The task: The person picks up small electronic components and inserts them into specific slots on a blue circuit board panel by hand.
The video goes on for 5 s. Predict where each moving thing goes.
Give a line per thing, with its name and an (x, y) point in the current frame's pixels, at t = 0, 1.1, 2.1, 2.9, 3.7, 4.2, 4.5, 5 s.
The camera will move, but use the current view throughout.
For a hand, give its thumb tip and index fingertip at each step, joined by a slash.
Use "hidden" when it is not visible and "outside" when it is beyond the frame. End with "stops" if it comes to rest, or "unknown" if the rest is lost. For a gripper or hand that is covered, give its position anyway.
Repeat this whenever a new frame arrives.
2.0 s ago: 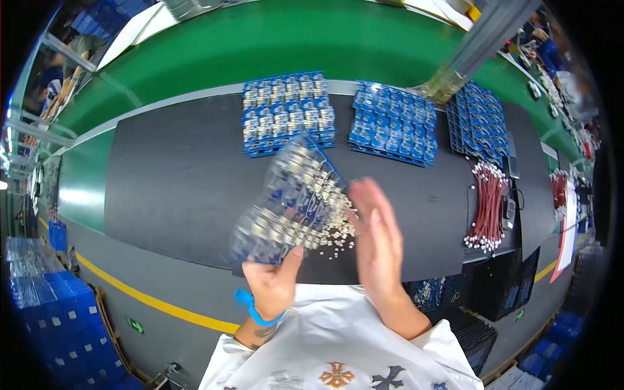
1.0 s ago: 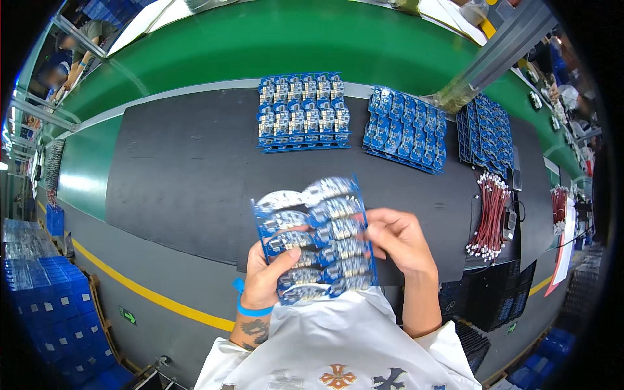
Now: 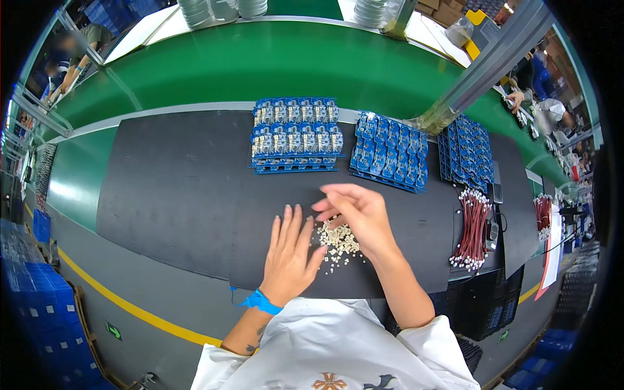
blue circuit board panel: (390, 149) (390, 149) (331, 216) (315, 219) (312, 232) (298, 227) (315, 236) (309, 233)
left hand: (321, 248)/(310, 220) (364, 267)/(355, 223) (312, 248)/(314, 216) (315, 280)/(317, 234) (318, 262)/(314, 241) (318, 263)/(304, 235) (311, 263)/(307, 244) (312, 260)/(312, 241)
right hand: (332, 193)/(324, 190) (398, 182)/(425, 165) (398, 210)/(379, 229) (359, 252)/(363, 224) (342, 248)/(346, 252) (336, 247)/(337, 247) (329, 247)/(329, 248) (321, 251)/(321, 246)

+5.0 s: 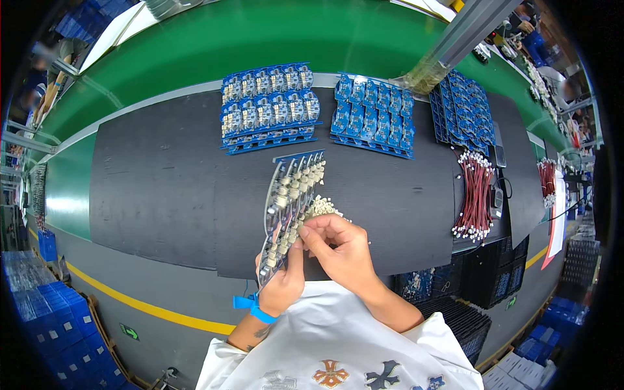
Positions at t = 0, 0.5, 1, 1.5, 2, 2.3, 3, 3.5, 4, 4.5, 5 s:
blue circuit board panel: (289, 214) (279, 210) (293, 210) (295, 210) (325, 212) (320, 215) (312, 209) (293, 204) (296, 228) (260, 213) (256, 228)
left hand: (295, 244)/(293, 224) (283, 236)/(281, 220) (292, 238)/(293, 221) (287, 239)/(284, 215) (309, 243)/(300, 207) (304, 242)/(293, 211) (294, 236)/(286, 204) (287, 236)/(278, 205) (302, 255)/(280, 219) (274, 238)/(247, 215) (274, 241)/(260, 233)
right hand: (304, 233)/(304, 228) (310, 231)/(311, 225) (303, 234)/(305, 229) (301, 231)/(297, 227) (312, 235)/(311, 236) (314, 236)/(311, 237) (302, 244)/(297, 240) (311, 238)/(310, 233) (293, 277)/(287, 270) (323, 216)/(321, 216) (324, 217)/(324, 219)

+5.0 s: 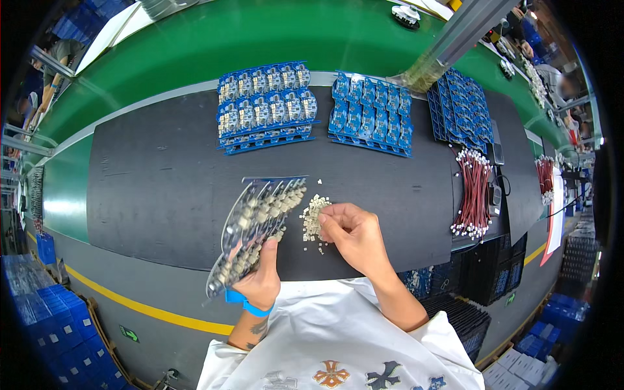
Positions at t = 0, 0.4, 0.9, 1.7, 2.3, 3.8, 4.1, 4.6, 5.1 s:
blue circuit board panel: (255, 228) (285, 242) (279, 238) (293, 233) (285, 230) (242, 207) (262, 215) (281, 239) (287, 239)
left hand: (273, 242)/(260, 233) (289, 247)/(278, 239) (285, 242)/(275, 237) (291, 239)/(283, 230) (283, 240)/(274, 232) (251, 233)/(232, 211) (279, 266)/(246, 218) (301, 276)/(278, 241) (299, 263)/(289, 240)
right hand: (323, 216)/(324, 218) (313, 209)/(310, 211) (311, 212)/(307, 210) (317, 211)/(309, 212) (314, 220)/(311, 212) (329, 219)/(328, 216) (348, 214)/(354, 227) (323, 244)/(329, 233) (314, 236)/(318, 224)

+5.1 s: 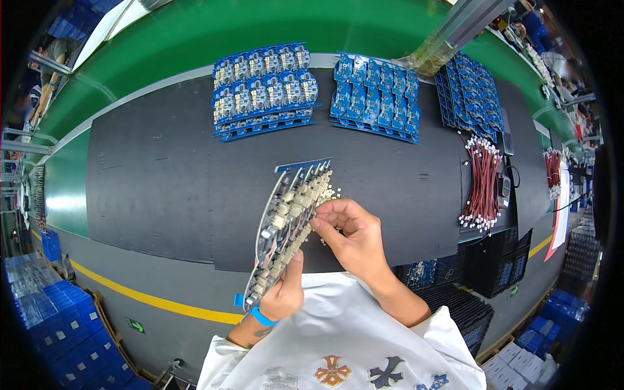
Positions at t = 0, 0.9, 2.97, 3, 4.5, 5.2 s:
blue circuit board panel: (287, 229) (281, 215) (291, 201) (289, 201) (295, 197) (299, 195)
left hand: (300, 255)/(289, 231) (287, 239)/(278, 220) (283, 234)/(282, 204) (283, 233)/(281, 204) (287, 236)/(283, 195) (288, 234)/(287, 193)
right hand: (316, 225)/(319, 213) (303, 219)/(306, 205) (298, 222)/(300, 202) (297, 223)/(300, 202) (308, 228)/(306, 202) (314, 225)/(309, 200)

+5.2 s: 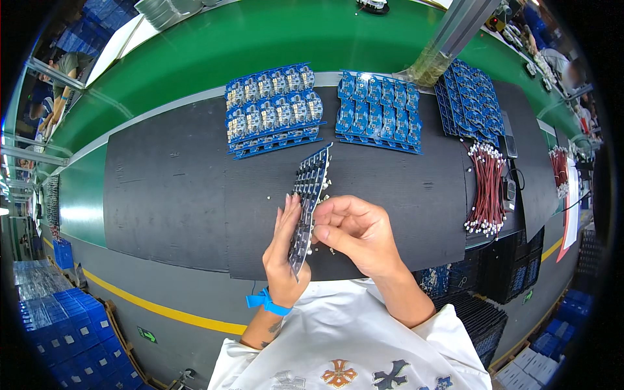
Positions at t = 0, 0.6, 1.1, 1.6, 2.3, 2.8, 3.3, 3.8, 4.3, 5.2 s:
blue circuit board panel: (308, 208) (310, 207) (296, 197) (226, 222) (229, 227) (238, 222) stops
left hand: (298, 244)/(297, 206) (295, 235)/(297, 204) (284, 239)/(278, 207) (253, 269)/(207, 230) (260, 269)/(220, 230) (267, 267)/(231, 227) (265, 266)/(228, 224) (268, 264)/(233, 224) (267, 266)/(229, 225) (265, 271)/(231, 228)
right hand: (320, 234)/(315, 212) (321, 230)/(318, 213) (330, 231)/(330, 221) (328, 309)/(322, 303) (316, 281)/(315, 261) (347, 255)/(339, 249) (335, 262)/(334, 249) (340, 263)/(338, 250) (333, 268)/(330, 256) (289, 289)/(288, 279)

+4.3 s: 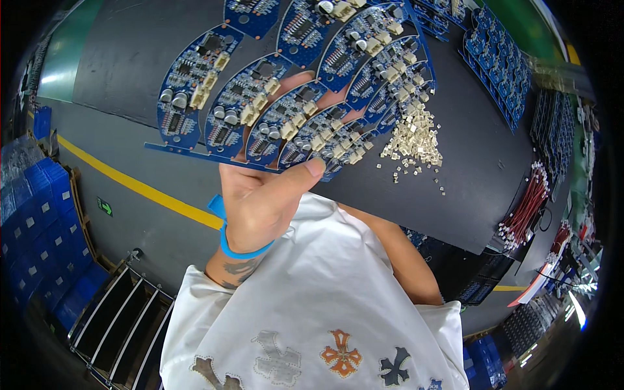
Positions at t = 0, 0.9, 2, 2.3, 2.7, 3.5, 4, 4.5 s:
blue circuit board panel: (300, 74) (293, 72) (344, 132) (350, 143) (345, 147) (305, 110) (340, 147) (349, 157)
left hand: (319, 166)/(276, 69) (312, 173)/(280, 74) (341, 179)/(313, 128) (343, 179)/(324, 150) (339, 179)/(319, 152) (305, 161)/(262, 114) (332, 180)/(311, 155) (336, 178)/(325, 164)
right hand: (345, 189)/(347, 174) (286, 194)/(288, 181) (431, 145)/(446, 138) (424, 133)/(432, 123) (421, 130)/(430, 120) (394, 156)/(435, 93) (416, 135)/(435, 120) (415, 129)/(429, 108)

